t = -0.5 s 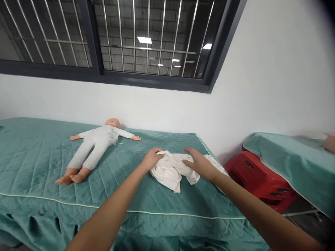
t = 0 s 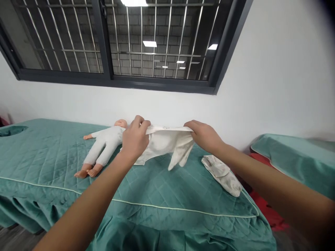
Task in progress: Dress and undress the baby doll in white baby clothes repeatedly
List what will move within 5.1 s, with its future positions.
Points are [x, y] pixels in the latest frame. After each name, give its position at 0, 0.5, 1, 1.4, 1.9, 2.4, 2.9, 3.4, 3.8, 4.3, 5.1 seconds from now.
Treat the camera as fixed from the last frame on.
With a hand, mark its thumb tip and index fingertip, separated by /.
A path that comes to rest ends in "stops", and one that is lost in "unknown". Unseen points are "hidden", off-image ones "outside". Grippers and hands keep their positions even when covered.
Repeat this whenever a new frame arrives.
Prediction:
white printed baby shirt: [163, 142] [173, 174] [166, 180] [164, 176] [164, 164] [164, 155] stops
left hand: [143, 132]/[149, 126] [129, 144]/[131, 139] [154, 167]/[156, 165] [153, 162]/[152, 154] [157, 151]/[153, 143] [156, 144]/[153, 136] [156, 144]/[153, 137] [156, 145]/[154, 142] [157, 145]/[154, 145] [158, 144]/[154, 140] [156, 143]/[152, 139]
right hand: [194, 132]/[184, 128] [204, 147]/[199, 145] [167, 169]/[171, 162] [169, 162]/[174, 153] [170, 150]/[173, 143] [171, 146]/[174, 141] [170, 148]/[173, 143] [170, 148]/[173, 144] [170, 148]/[173, 144] [172, 147]/[175, 142] [173, 144]/[171, 145]

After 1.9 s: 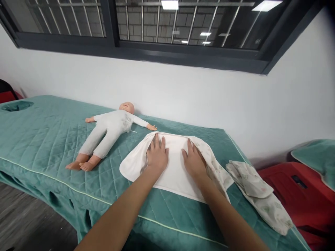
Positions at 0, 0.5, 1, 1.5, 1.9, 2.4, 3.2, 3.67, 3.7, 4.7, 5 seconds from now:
white printed baby shirt: [175, 165] [176, 152] [175, 153] [175, 153] [175, 154] [177, 154] [177, 154] [177, 155] [177, 155] [172, 151] [170, 151]
left hand: [167, 148]/[164, 137] [167, 138]/[164, 127] [166, 137]/[163, 129] [167, 138]/[164, 134] [167, 139]/[164, 138] [169, 137]/[164, 131] [167, 136]/[162, 130] [167, 140]/[165, 138] [167, 140]/[165, 139] [154, 150]/[152, 143] [135, 147]/[131, 146]
right hand: [184, 149]/[190, 139] [185, 142]/[190, 135] [184, 144]/[188, 139] [184, 144]/[188, 140] [184, 144]/[188, 139] [186, 143]/[191, 137] [189, 140]/[185, 140] [171, 145]/[172, 138] [171, 144]/[173, 138] [174, 153]/[180, 146] [173, 157]/[177, 147]

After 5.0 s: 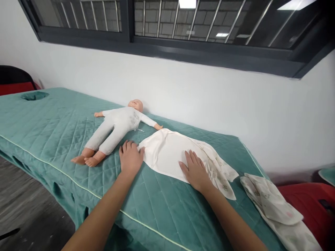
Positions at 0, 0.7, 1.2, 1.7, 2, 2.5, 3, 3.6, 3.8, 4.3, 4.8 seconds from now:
white printed baby shirt: [178, 155] [190, 157] [190, 158] [190, 159] [190, 160] [189, 160] [190, 160] [182, 157] stops
left hand: [141, 147]/[137, 145] [156, 152]/[154, 143] [143, 132]/[149, 128] [136, 135]/[142, 129] [149, 140]/[152, 136] [147, 138]/[147, 135] [174, 182]/[174, 168] [143, 153]/[141, 146] [153, 156]/[156, 152] [159, 157]/[159, 149] [158, 157]/[159, 149]
right hand: [181, 162]/[185, 152] [170, 144]/[173, 137] [178, 146]/[174, 137] [178, 144]/[177, 139] [181, 143]/[180, 139] [182, 145]/[181, 141] [182, 145]/[180, 141] [173, 144]/[170, 141] [167, 146]/[165, 140] [165, 140]/[167, 135] [193, 152]/[192, 145]

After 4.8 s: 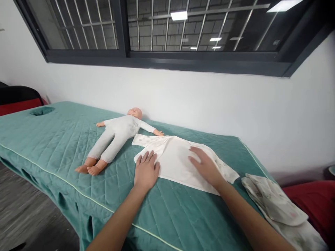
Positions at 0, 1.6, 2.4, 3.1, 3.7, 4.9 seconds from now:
right hand: [191, 155]/[190, 148] [236, 158]/[239, 158] [237, 163]/[237, 156] [241, 164]/[245, 154] [213, 161]/[211, 158] [202, 153]/[206, 152]

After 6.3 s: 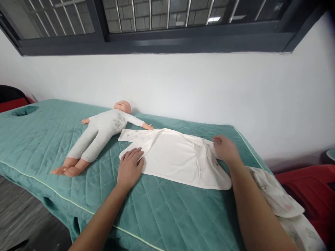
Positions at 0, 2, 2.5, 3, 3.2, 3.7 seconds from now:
baby doll: [109, 123] [110, 122] [166, 134] [181, 143] [181, 143] [179, 145]
white printed baby shirt: [175, 156] [189, 160] [189, 160] [189, 160] [152, 155] [146, 154]
left hand: [142, 158]/[144, 153] [90, 117]/[99, 126] [149, 135]/[158, 138] [164, 143]/[165, 151] [155, 141]/[155, 139] [145, 137]/[147, 139]
right hand: [215, 143]/[212, 139] [111, 102]/[114, 105] [169, 110]/[172, 110] [186, 121]/[192, 113] [178, 119]/[178, 116] [152, 133]/[151, 129]

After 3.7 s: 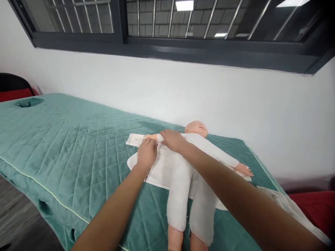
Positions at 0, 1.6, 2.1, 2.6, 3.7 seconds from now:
baby doll: [189, 157] [198, 158] [193, 154] [186, 153] [183, 154]
white printed baby shirt: [163, 167] [171, 168] [175, 165] [229, 183] [205, 166]
left hand: [155, 144]/[156, 147] [156, 144]/[149, 141] [163, 141]/[162, 145] [184, 132]/[184, 135] [172, 161]/[172, 164]
right hand: [162, 141]/[161, 137] [221, 153]/[224, 152] [212, 151]/[214, 146] [199, 152]/[203, 145] [198, 152]/[201, 145]

